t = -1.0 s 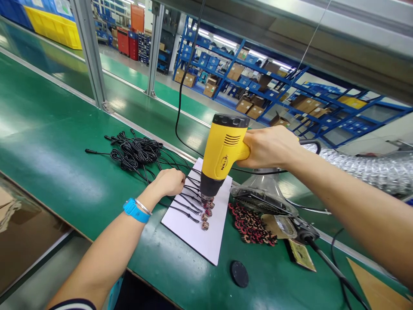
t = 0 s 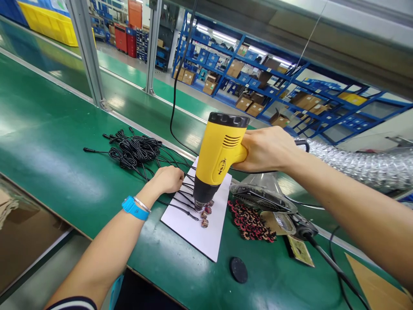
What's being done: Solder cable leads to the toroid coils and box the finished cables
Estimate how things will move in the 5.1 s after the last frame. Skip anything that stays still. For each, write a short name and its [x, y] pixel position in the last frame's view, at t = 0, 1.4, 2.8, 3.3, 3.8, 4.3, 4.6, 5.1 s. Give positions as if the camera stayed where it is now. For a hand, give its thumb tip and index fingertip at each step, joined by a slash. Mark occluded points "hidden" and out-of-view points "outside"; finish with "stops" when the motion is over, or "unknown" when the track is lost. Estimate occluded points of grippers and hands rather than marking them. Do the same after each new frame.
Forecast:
yellow heat gun: [220, 152] [222, 161] [226, 151] [220, 153] [221, 154] [221, 154] [222, 153] [227, 144]
right hand: [231, 160]/[241, 150] [236, 167]/[245, 158] [238, 158]/[250, 148] [235, 161]/[242, 149] [235, 159]/[243, 147] [235, 160]/[245, 150] [237, 160]/[247, 150] [240, 154]/[247, 141]

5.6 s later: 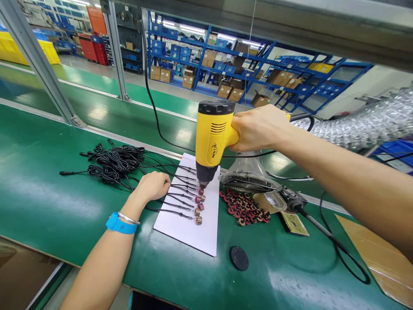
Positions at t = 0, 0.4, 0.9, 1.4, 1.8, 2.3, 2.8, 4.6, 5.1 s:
yellow heat gun: [214, 138] [217, 128] [208, 130] [209, 131] [210, 130] [213, 137] [211, 137] outside outside
left hand: [168, 184]/[169, 186] [167, 183]/[166, 186] [166, 183]/[165, 186] [166, 183]/[165, 186] [166, 183]/[165, 186] [165, 183]/[165, 186] [167, 183]/[165, 185] [160, 172]/[160, 174] [120, 156]/[117, 153]
right hand: [230, 145]/[236, 133] [231, 136]/[239, 124] [222, 139]/[228, 127] [223, 139]/[229, 128] [224, 140]/[230, 129] [228, 144]/[233, 133] [226, 142]/[231, 132] outside unknown

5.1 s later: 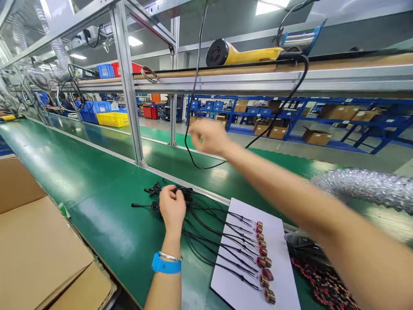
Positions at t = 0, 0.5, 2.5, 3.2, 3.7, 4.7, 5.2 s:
bundle of black cables with toroid coils: [176, 205] [169, 209] [282, 130] [204, 165] [187, 164] stops
left hand: [181, 193]/[177, 190] [166, 196]/[172, 194] [203, 124]/[204, 124] [181, 145]/[190, 137] [179, 146]/[187, 140] [189, 154]/[188, 143] [184, 171]/[183, 163]

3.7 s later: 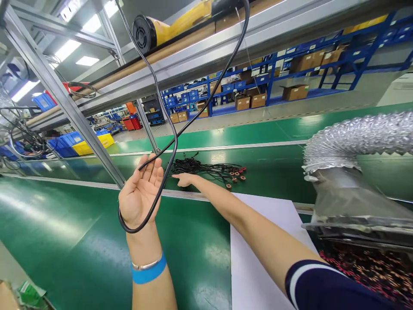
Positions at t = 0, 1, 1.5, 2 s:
left hand: [139, 169]/[146, 158] [156, 174]/[151, 160] [156, 197]/[156, 184] unknown

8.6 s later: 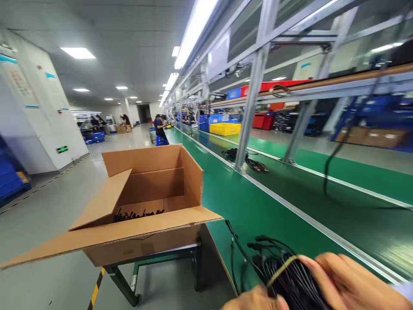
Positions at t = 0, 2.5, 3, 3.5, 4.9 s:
bundle of black cables with bare leads: [290, 280] hidden hidden [263, 236] [251, 207]
yellow rubber band: [281, 270] hidden hidden outside outside

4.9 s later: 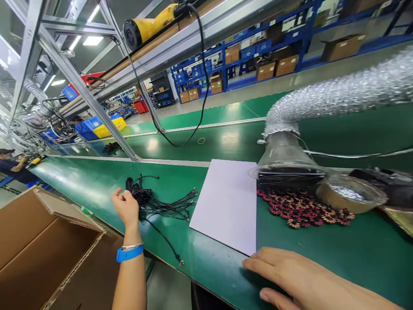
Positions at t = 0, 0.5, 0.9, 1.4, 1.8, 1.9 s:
single black cable: hidden [170, 207] [184, 221] [201, 218] stops
left hand: [130, 188]/[125, 185] [162, 191]/[163, 190] [252, 233]/[243, 211] [301, 232]/[297, 234] [300, 233]/[296, 241] [301, 234]/[296, 243]
right hand: [265, 285]/[246, 274] [239, 250]/[223, 231] [270, 255]/[264, 253] [306, 233]/[309, 239] [305, 237]/[304, 242] [305, 236]/[303, 242]

